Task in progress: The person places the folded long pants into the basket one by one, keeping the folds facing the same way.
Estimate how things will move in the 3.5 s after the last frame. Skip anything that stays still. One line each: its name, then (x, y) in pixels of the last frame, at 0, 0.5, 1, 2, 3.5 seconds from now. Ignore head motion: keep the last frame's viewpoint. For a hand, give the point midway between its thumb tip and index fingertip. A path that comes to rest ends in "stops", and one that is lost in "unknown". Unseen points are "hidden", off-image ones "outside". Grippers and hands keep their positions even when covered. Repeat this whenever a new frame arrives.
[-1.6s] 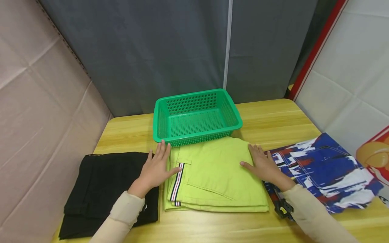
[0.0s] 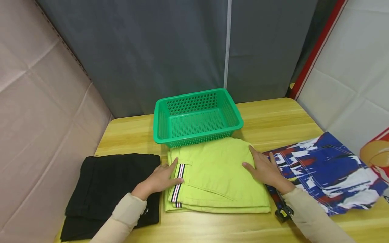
lime green folded pants: (217, 175) (217, 176) (218, 177) (225, 185) (221, 166)
left hand: (180, 169) (179, 169) (179, 169) (183, 171) (173, 153)
right hand: (247, 155) (248, 155) (248, 156) (258, 157) (260, 141)

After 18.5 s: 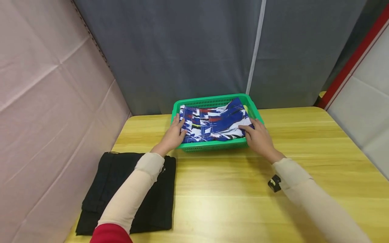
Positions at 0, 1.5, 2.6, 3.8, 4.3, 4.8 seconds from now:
black folded pants: (129, 192) (129, 192) (133, 191) (125, 188) (132, 166) (155, 143)
left hand: (185, 124) (129, 152) (106, 172) (87, 176) (93, 155) (115, 133)
right hand: (244, 129) (192, 171) (171, 194) (163, 186) (172, 165) (195, 142)

